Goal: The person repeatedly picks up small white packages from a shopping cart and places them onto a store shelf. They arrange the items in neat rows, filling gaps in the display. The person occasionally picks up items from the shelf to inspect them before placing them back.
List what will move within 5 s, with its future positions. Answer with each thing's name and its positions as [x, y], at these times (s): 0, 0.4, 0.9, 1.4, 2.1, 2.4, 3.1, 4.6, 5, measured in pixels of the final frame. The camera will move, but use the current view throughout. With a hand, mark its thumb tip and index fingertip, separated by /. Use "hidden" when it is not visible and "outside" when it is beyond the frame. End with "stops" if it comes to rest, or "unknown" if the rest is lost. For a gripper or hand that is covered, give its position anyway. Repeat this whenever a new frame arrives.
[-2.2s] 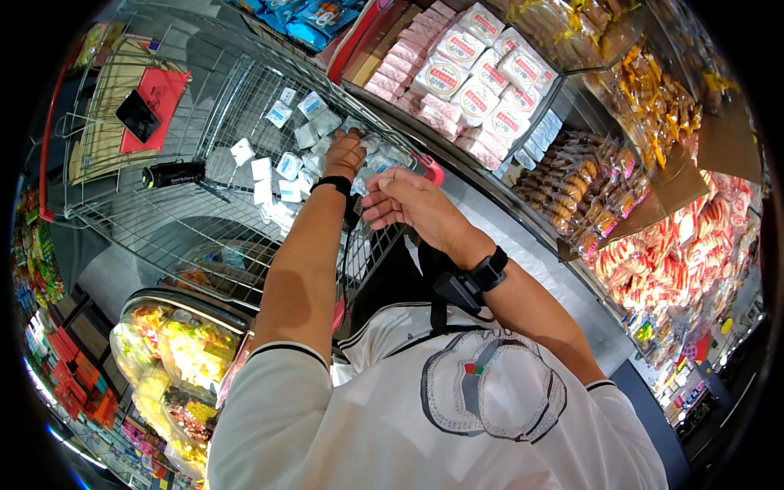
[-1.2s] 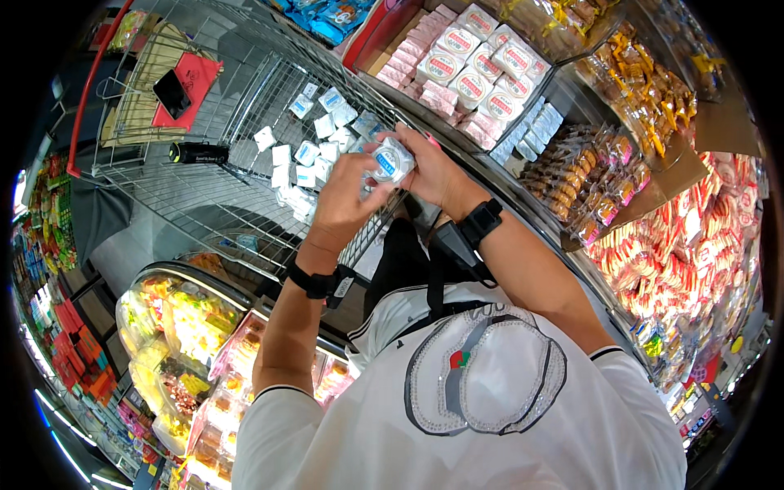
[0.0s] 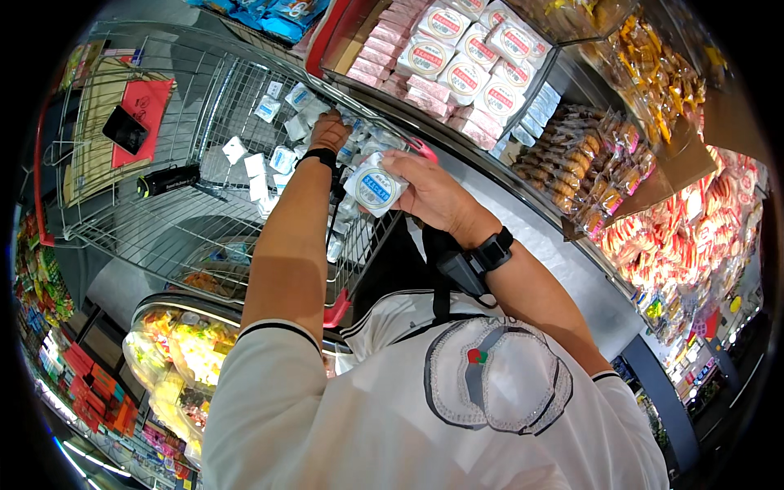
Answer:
small white package with blue label: hidden hidden [293, 142] [330, 166] [384, 211] [403, 207] [398, 207] hidden hidden
small white package with blue label: hidden hidden hidden hidden hidden hidden hidden [463, 192] [492, 198]
left hand: [351, 128]/[340, 122] [339, 130]/[326, 121] [275, 141]/[273, 127] [317, 154]/[321, 140] [348, 131]/[342, 130] [376, 149]/[364, 122] [371, 152]/[360, 133] [450, 200]/[435, 186] [459, 230]/[445, 220]
right hand: [389, 159]/[369, 161] [383, 162]/[364, 159] [377, 153]/[353, 157] [384, 132]/[353, 156] [389, 191]/[367, 189] [412, 188]/[386, 179] [408, 186]/[384, 177] [506, 182]/[465, 169] [523, 206]/[488, 168]

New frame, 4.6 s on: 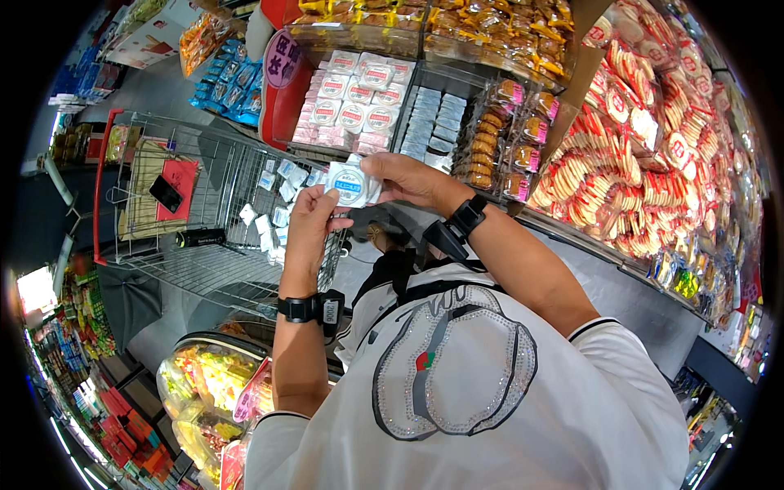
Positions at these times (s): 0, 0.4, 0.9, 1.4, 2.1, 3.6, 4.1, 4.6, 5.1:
small white package with blue label: [348, 185] [384, 188] [381, 204] [419, 178] [441, 162] [444, 165] [443, 168] hidden hidden
left hand: [334, 190]/[333, 189] [349, 211]/[351, 213] [352, 250]/[325, 219] [433, 197]/[417, 159] [446, 171]/[442, 146] [434, 171]/[447, 146] [432, 169]/[439, 158] [429, 165]/[427, 160] [406, 111]/[398, 117]
right hand: [364, 164]/[354, 172] [396, 180]/[386, 171] [393, 194]/[378, 184] [433, 167]/[413, 160] [462, 170]/[452, 168] [439, 184]/[431, 184] [441, 185]/[433, 186] [440, 183]/[438, 179] [451, 154]/[444, 151]

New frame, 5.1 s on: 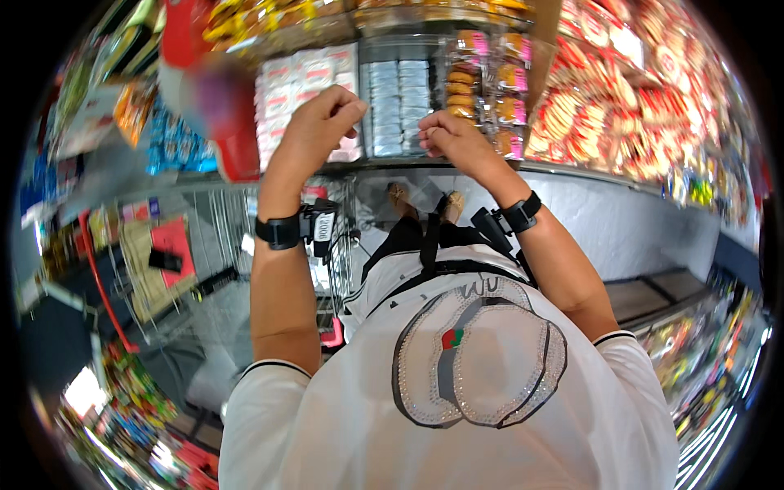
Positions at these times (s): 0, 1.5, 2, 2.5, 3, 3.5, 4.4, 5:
small white package with blue label: hidden [310, 209] [274, 216] [364, 169] [399, 135] [374, 130] [401, 140] [415, 147]
left hand: [363, 108]/[358, 115] [307, 210]/[307, 206] [256, 226]/[267, 205] [339, 161]/[353, 144] [392, 137]/[387, 136] [371, 135]/[361, 126] [394, 153]/[392, 131] [404, 143]/[407, 138]
right hand: [430, 131]/[421, 129] [401, 153]/[395, 158] [370, 161]/[364, 161] [389, 158]/[380, 151] [421, 120]/[412, 130] [404, 135]/[412, 139] [403, 114]/[409, 140] [403, 112]/[406, 131]

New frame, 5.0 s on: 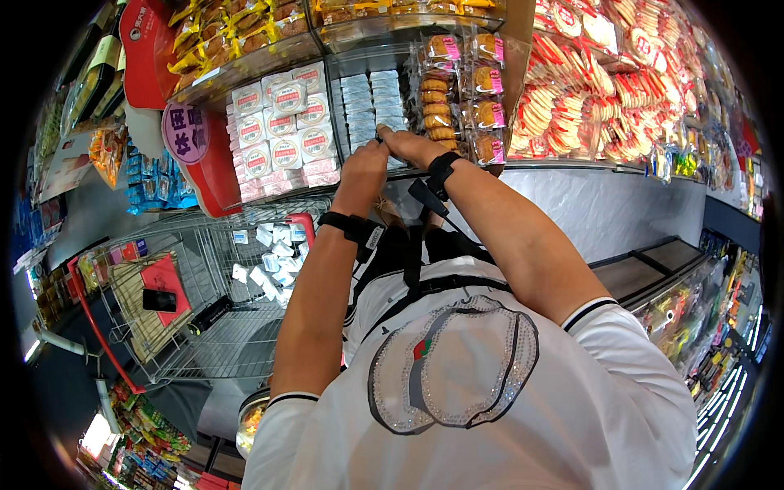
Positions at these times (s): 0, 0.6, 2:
right hand: [378, 126]/[382, 143] [380, 122]/[383, 145] [379, 170]/[390, 167]

